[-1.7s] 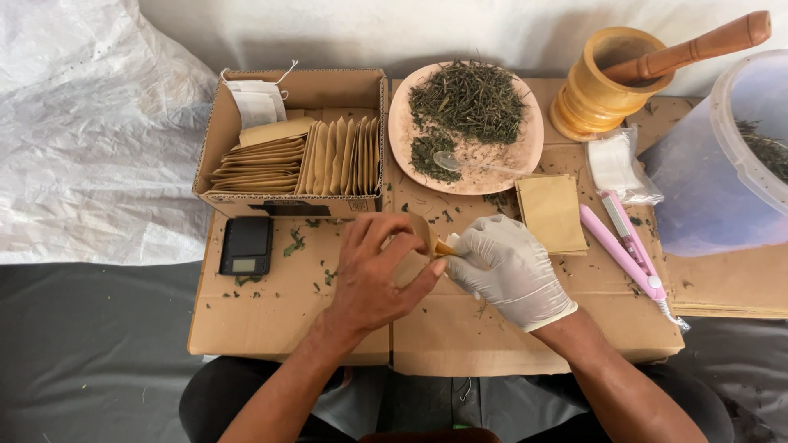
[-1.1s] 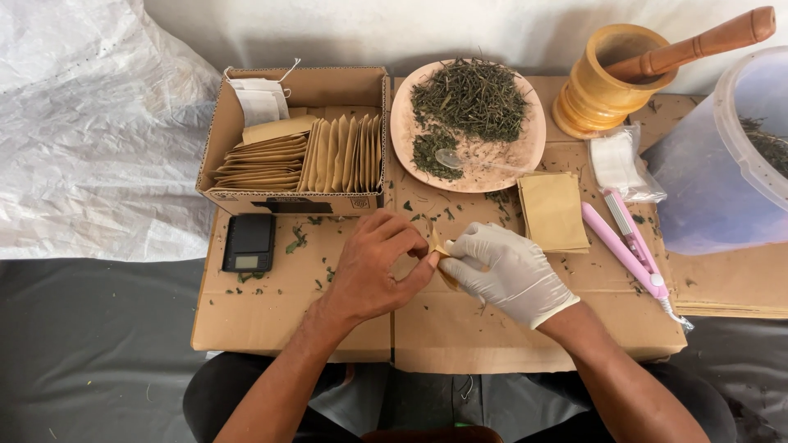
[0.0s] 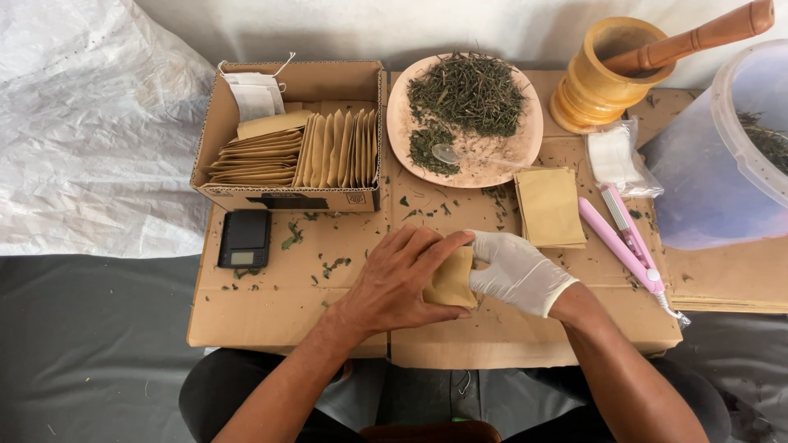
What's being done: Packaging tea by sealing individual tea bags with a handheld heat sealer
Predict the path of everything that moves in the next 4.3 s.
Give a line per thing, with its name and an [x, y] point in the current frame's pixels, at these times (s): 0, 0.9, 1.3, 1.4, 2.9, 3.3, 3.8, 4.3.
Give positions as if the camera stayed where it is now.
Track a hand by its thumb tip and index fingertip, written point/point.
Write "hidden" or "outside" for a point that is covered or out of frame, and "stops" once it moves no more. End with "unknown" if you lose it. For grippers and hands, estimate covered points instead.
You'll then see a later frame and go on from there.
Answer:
brown kraft paper pouch: [448, 278] [451, 284] [451, 285] [451, 284] [429, 258] [425, 251] [420, 246] [420, 245]
white tea bag: hidden hidden hidden hidden [461, 232] [446, 229] [436, 233] [437, 236]
left hand: [470, 313]/[470, 234] [473, 316]/[472, 237] [473, 318]/[472, 240] [474, 320]/[471, 239] [466, 296]/[434, 213] [462, 283]/[423, 205] [456, 267]/[420, 202] [451, 262]/[420, 205]
right hand: [459, 275]/[462, 264] [454, 270]/[467, 275] [459, 274]/[465, 269] [461, 274]/[466, 268] [473, 245]/[467, 228] [451, 254]/[440, 234] [439, 243]/[441, 214] [442, 246]/[445, 233]

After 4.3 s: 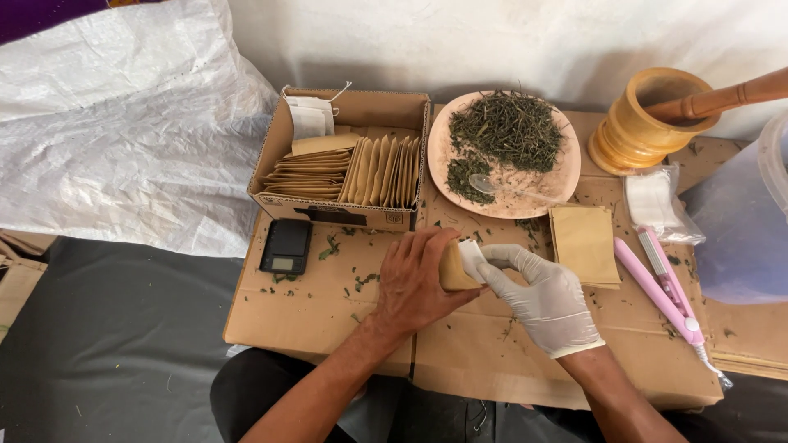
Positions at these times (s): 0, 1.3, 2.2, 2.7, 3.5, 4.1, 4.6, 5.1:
brown kraft paper pouch: [456, 267] [458, 266] [463, 249] [466, 257] [480, 259] [468, 234] [473, 283] [470, 291]
white tea bag: [473, 260] [471, 267] [518, 246] hidden hidden hidden hidden hidden
left hand: [484, 286]/[459, 228] [473, 280]/[469, 233] [416, 238]/[450, 224] [420, 243]/[453, 231] [460, 278]/[471, 249] [450, 263]/[454, 245] [464, 283]/[464, 259] [463, 271]/[460, 273]
right hand: [478, 269]/[481, 258] [452, 292]/[461, 272] [507, 267]/[506, 245] [489, 279]/[477, 270] [505, 282]/[494, 252] [514, 262]/[545, 208] [486, 292]/[487, 272] [489, 278]/[497, 266]

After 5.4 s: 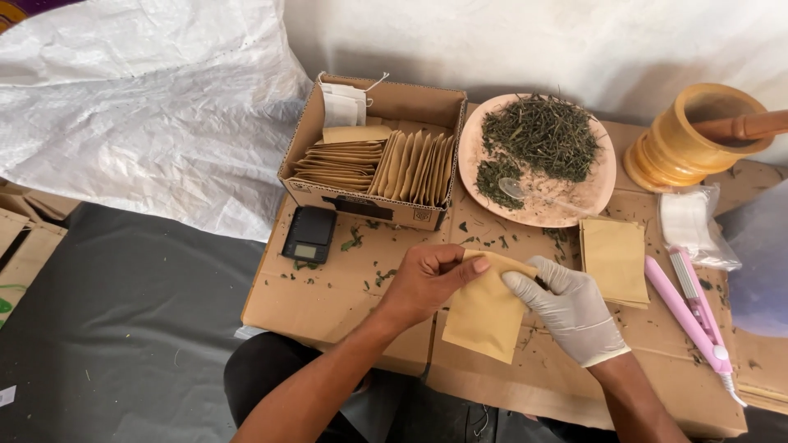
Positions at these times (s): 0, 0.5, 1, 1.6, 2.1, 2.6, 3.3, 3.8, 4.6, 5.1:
brown kraft paper pouch: [489, 305] [493, 295] [489, 301] [484, 306] [496, 315] [495, 315] [489, 313] [493, 317] [474, 256] [479, 253]
pink handheld heat sealer: [689, 311] [689, 311] [689, 311] [689, 311] [689, 311] [689, 311] [689, 311] [689, 311] [714, 301] [703, 303]
left hand: [482, 267]/[457, 289] [486, 275]/[481, 282] [485, 271]/[483, 278] [484, 262]/[486, 249] [477, 274]/[490, 263] [477, 275]/[491, 265] [480, 269]/[487, 267] [483, 275]/[494, 251] [465, 273]/[467, 246] [470, 270]/[474, 244]
right hand: [511, 283]/[508, 285] [500, 289]/[495, 274] [495, 304]/[489, 289] [502, 279]/[507, 266] [522, 287]/[510, 268] [524, 289]/[512, 257] [517, 286]/[512, 282] [521, 285]/[514, 275] [705, 310]/[740, 281] [688, 318]/[717, 304]

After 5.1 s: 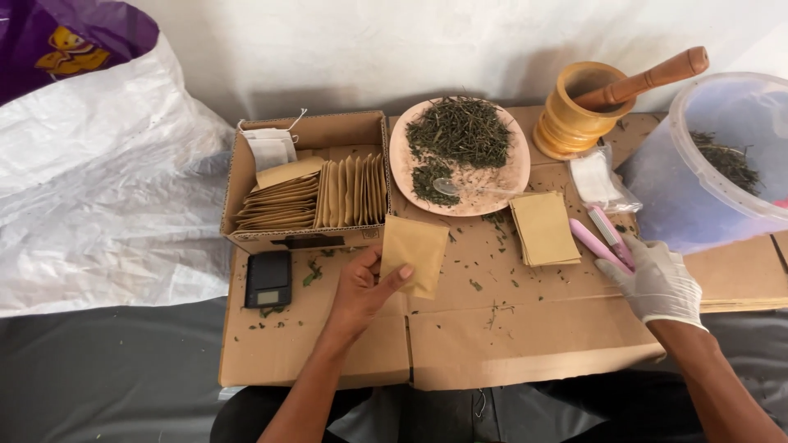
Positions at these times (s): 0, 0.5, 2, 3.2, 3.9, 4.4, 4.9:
brown kraft paper pouch: [414, 256] [421, 260] [434, 281] [429, 298] [427, 293] [431, 285] [432, 287]
pink handheld heat sealer: [611, 247] [622, 259] [474, 266] [460, 285] [461, 279] [465, 270] [466, 267]
left hand: [409, 274]/[408, 248] [416, 280]/[416, 253] [432, 293]/[431, 276] [429, 293]/[431, 266] [428, 293]/[423, 251] [425, 292]/[429, 274] [411, 276]/[427, 273]
right hand: [603, 264]/[622, 246] [624, 293]/[624, 241] [476, 290]/[478, 255] [467, 306]/[460, 273] [465, 298]/[458, 267] [474, 290]/[469, 260] [469, 288]/[469, 253]

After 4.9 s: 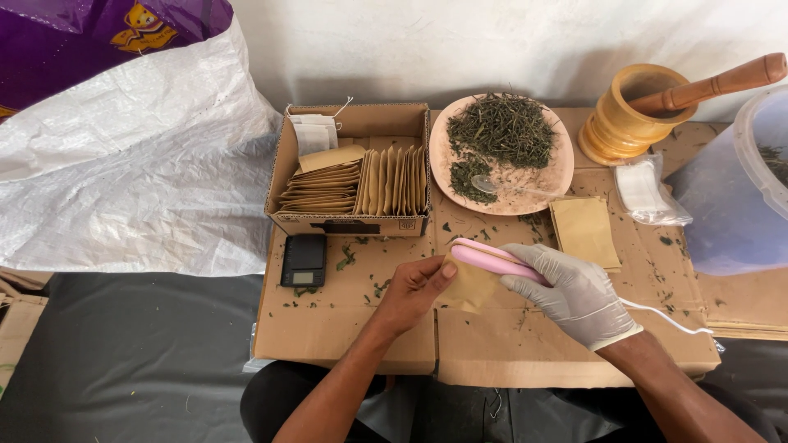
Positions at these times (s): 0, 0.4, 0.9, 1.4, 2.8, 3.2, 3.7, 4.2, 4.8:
left hand: [450, 268]/[465, 266] [448, 265]/[467, 265] [449, 269]/[468, 264] [459, 276]/[470, 273] [460, 273]/[468, 287] [468, 290]/[473, 271] [472, 300]/[474, 266] [473, 299]/[475, 258] [473, 299]/[473, 258]

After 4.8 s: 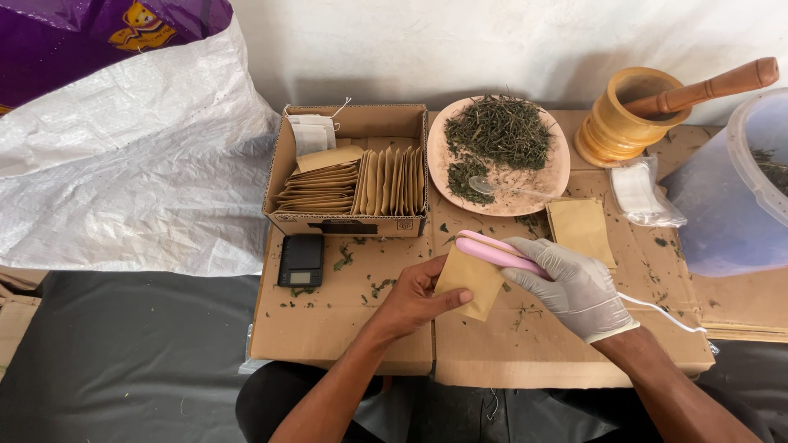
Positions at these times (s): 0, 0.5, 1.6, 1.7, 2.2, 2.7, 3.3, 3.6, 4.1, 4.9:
brown kraft paper pouch: [472, 279] [471, 279] [471, 283] [472, 282] [465, 267] [459, 262] [423, 241] [353, 206] [382, 207] [450, 222]
pink handheld heat sealer: [511, 257] [511, 257] [517, 262] [518, 264] [633, 222] [677, 232] [651, 255] [647, 261] [650, 274] [650, 274]
left hand: [471, 301]/[471, 260] [470, 300]/[472, 261] [447, 270]/[465, 264] [447, 269]/[466, 264] [443, 264]/[450, 253] [437, 260]/[447, 252] [401, 244]/[411, 240] [333, 210]/[337, 196] [363, 211]/[366, 185] [423, 228]/[414, 198]
right hand: [510, 277]/[513, 244] [509, 277]/[513, 243] [512, 284]/[516, 250] [514, 286]/[514, 251] [619, 250]/[636, 198] [663, 250]/[687, 226] [638, 268]/[659, 260] [633, 277]/[647, 262] [522, 253]/[521, 198] [484, 237]/[489, 231]

